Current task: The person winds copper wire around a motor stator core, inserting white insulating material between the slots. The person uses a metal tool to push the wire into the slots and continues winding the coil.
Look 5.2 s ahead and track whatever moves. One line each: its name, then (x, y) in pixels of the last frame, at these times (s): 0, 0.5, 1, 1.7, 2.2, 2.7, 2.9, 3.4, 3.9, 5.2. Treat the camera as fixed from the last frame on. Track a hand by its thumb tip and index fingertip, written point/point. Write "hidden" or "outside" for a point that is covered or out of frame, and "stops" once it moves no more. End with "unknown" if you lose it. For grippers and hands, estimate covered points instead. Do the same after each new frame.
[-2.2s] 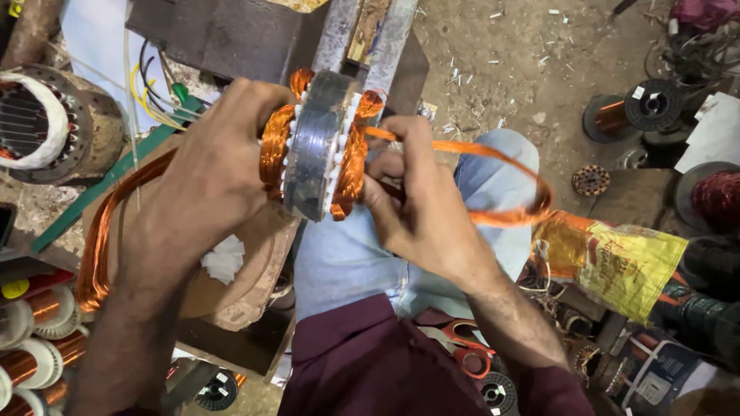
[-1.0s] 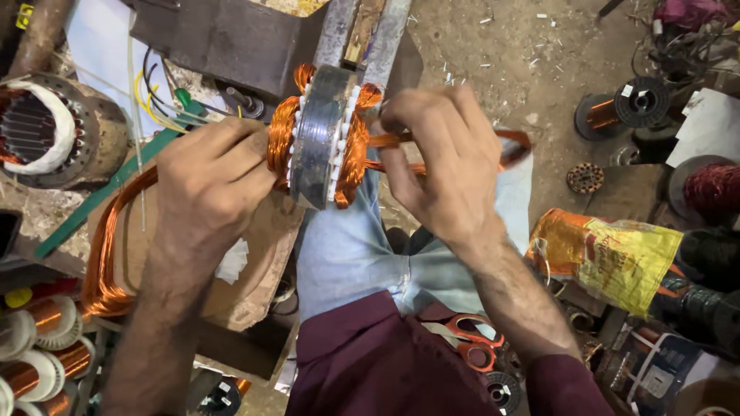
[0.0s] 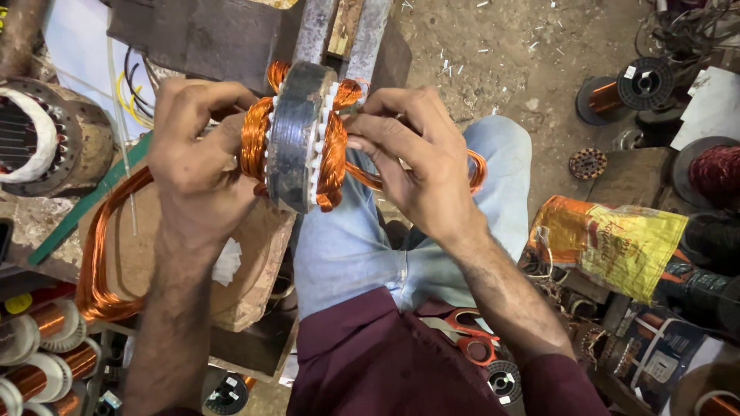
copper wire coil loop: (382, 171) (378, 174) (378, 176) (413, 166) (414, 174) (412, 178) (409, 181) (423, 170) stops
left hand: (271, 135)/(262, 110) (276, 124)/(257, 110) (286, 134)/(258, 130) (280, 125)/(267, 103) (294, 138)/(279, 110) (304, 152)/(291, 126) (279, 133)/(281, 117) (259, 145)/(262, 108) (295, 158)/(229, 156) (349, 274)/(339, 265)
right hand: (350, 144)/(353, 117) (354, 146)/(359, 122) (380, 142)/(360, 120) (425, 222)/(419, 207) (462, 235)/(456, 228) (474, 229)/(466, 223) (464, 231)/(464, 228) (460, 260)/(463, 221) (267, 269)/(223, 265) (384, 262)/(373, 257)

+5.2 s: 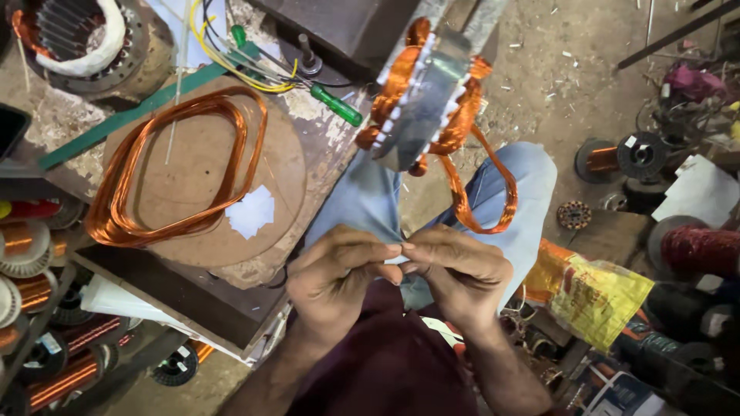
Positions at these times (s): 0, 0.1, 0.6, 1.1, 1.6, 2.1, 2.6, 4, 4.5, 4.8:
small white insulation paper piece: (395, 258) (409, 257) (473, 157) hidden hidden hidden hidden hidden hidden hidden
small white insulation paper piece: hidden hidden hidden hidden hidden hidden (360, 223) (418, 231) hidden hidden
left hand: (388, 256)/(388, 244) (400, 252)/(403, 243) (340, 172)/(309, 129) (415, 184)/(349, 72) (396, 165)/(303, 90) (360, 180)/(319, 140) (343, 237)/(313, 206) (370, 226)/(366, 212) (395, 173)/(343, 131) (399, 175)/(369, 143)
right hand: (415, 256)/(410, 247) (426, 251)/(420, 244) (488, 171)/(497, 158) (459, 120)/(466, 100) (452, 154)/(471, 150) (300, 240)/(267, 224) (374, 222)/(372, 208) (445, 228)/(440, 224) (448, 163)/(453, 148) (436, 185)/(440, 164)

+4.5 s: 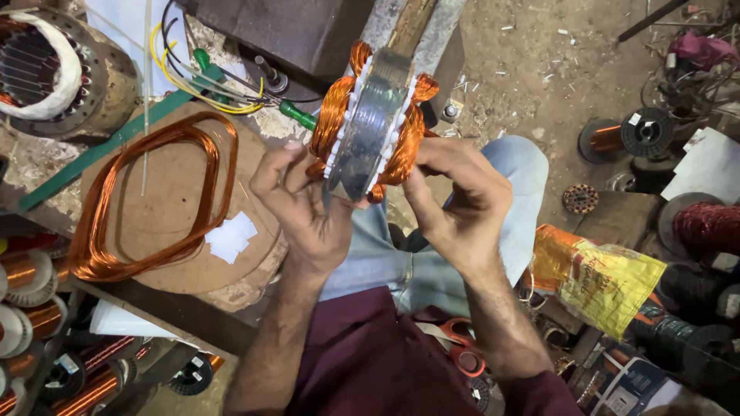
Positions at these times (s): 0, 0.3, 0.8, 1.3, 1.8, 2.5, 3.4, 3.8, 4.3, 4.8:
copper wire coil loop: (430, 139) (430, 139) (443, 191) (430, 192) (435, 194) (446, 195) (472, 178) (449, 147) (461, 147) (427, 146)
left hand: (354, 186)/(293, 148) (360, 188)/(323, 158) (387, 200)/(342, 171) (424, 249)/(426, 246) (419, 252)/(426, 247) (351, 250)/(346, 203) (378, 160)/(297, 153) (285, 149)/(291, 117) (331, 137)/(335, 128) (292, 122)/(324, 111)
right hand: (408, 172)/(410, 156) (398, 195)/(400, 173) (475, 173)/(464, 146) (482, 177)/(468, 169) (475, 219)/(476, 209) (612, 197)/(607, 186) (526, 238)/(514, 155) (394, 204)/(372, 161) (410, 185)/(411, 178) (404, 193)/(406, 167)

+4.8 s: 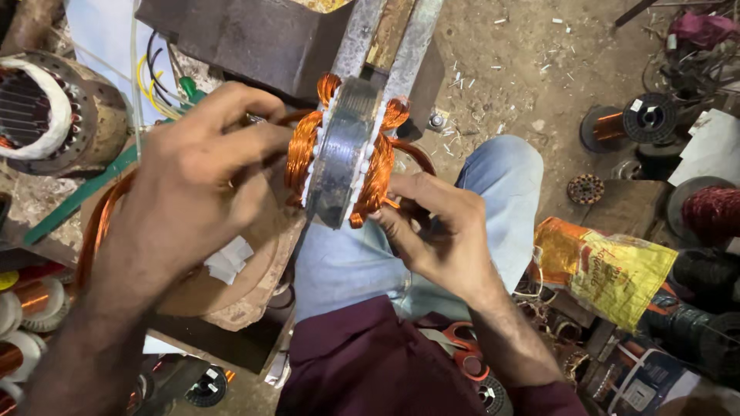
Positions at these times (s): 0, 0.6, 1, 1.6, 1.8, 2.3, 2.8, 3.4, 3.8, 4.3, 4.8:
copper wire coil loop: (405, 162) (398, 156) (394, 144) (376, 185) (378, 188) (369, 190) (376, 193) (392, 186) (399, 172) (407, 201) (419, 159)
left hand: (260, 157)/(290, 144) (267, 168)/(278, 151) (279, 161)/(281, 167) (327, 147)/(311, 139) (330, 146)/(305, 134) (285, 128)/(265, 131) (302, 118)/(293, 104) (322, 141)/(313, 141) (330, 153)/(322, 130) (347, 192)/(332, 147) (350, 201)/(354, 159)
right hand: (382, 213)/(382, 187) (386, 202)/(382, 183) (394, 157)/(412, 139) (394, 172)/(397, 141) (400, 172)/(402, 141) (394, 166)/(394, 141) (401, 150)/(408, 132) (374, 156)/(448, 46) (418, 229)/(409, 209) (446, 249)/(422, 242) (397, 190)/(416, 139)

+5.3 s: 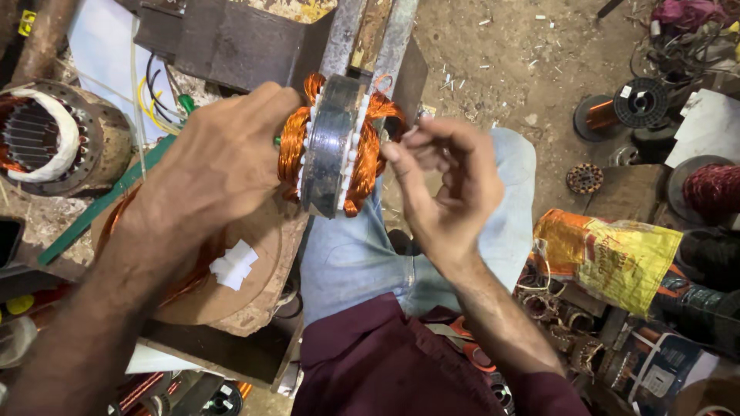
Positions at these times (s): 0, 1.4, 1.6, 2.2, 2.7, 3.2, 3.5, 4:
copper wire coil loop: (391, 121) (376, 144) (372, 141) (370, 151) hidden hidden hidden hidden
small white insulation paper piece: hidden hidden hidden hidden hidden hidden (247, 282) (350, 309)
left hand: (283, 140)/(279, 142) (295, 187)/(309, 169) (289, 182)/(304, 163) (272, 186)/(279, 152) (288, 196)/(287, 168) (196, 324)/(183, 289) (220, 313)/(200, 286) (334, 312)/(335, 305)
right hand: (384, 153)/(415, 110) (366, 181)/(367, 168) (370, 188)/(365, 173) (371, 191)/(374, 169) (381, 199)/(393, 185) (246, 287)/(206, 285) (259, 279)/(251, 272) (360, 312)/(355, 302)

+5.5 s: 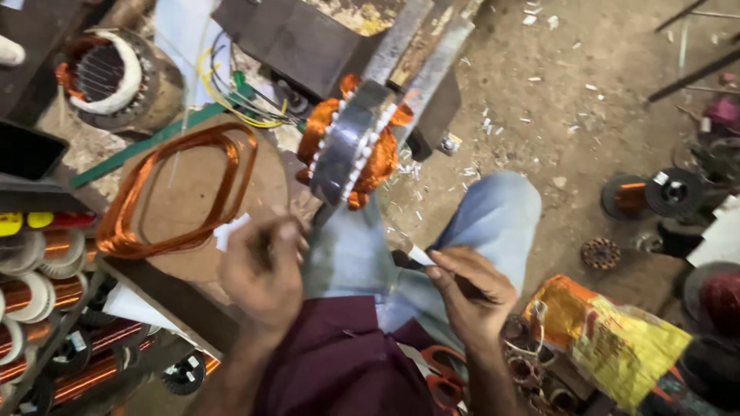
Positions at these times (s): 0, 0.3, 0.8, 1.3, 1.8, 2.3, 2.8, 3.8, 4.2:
small white insulation paper piece: (420, 255) (382, 184) hidden hidden hidden hidden hidden hidden hidden
left hand: (291, 224)/(283, 213) (294, 133)/(284, 86) (293, 128)/(306, 116) (302, 121)/(293, 110) (301, 119)/(300, 102) (318, 149)/(335, 145) (338, 153)/(342, 137) (354, 168)/(354, 127) (337, 149)/(326, 141)
right hand: (431, 272)/(435, 257) (393, 203)/(399, 184) (382, 181)/(384, 163) (373, 207)/(366, 185) (385, 215)/(375, 185) (389, 176)/(388, 151) (391, 170)/(393, 149) (389, 171)/(393, 149) (397, 163)/(397, 145)

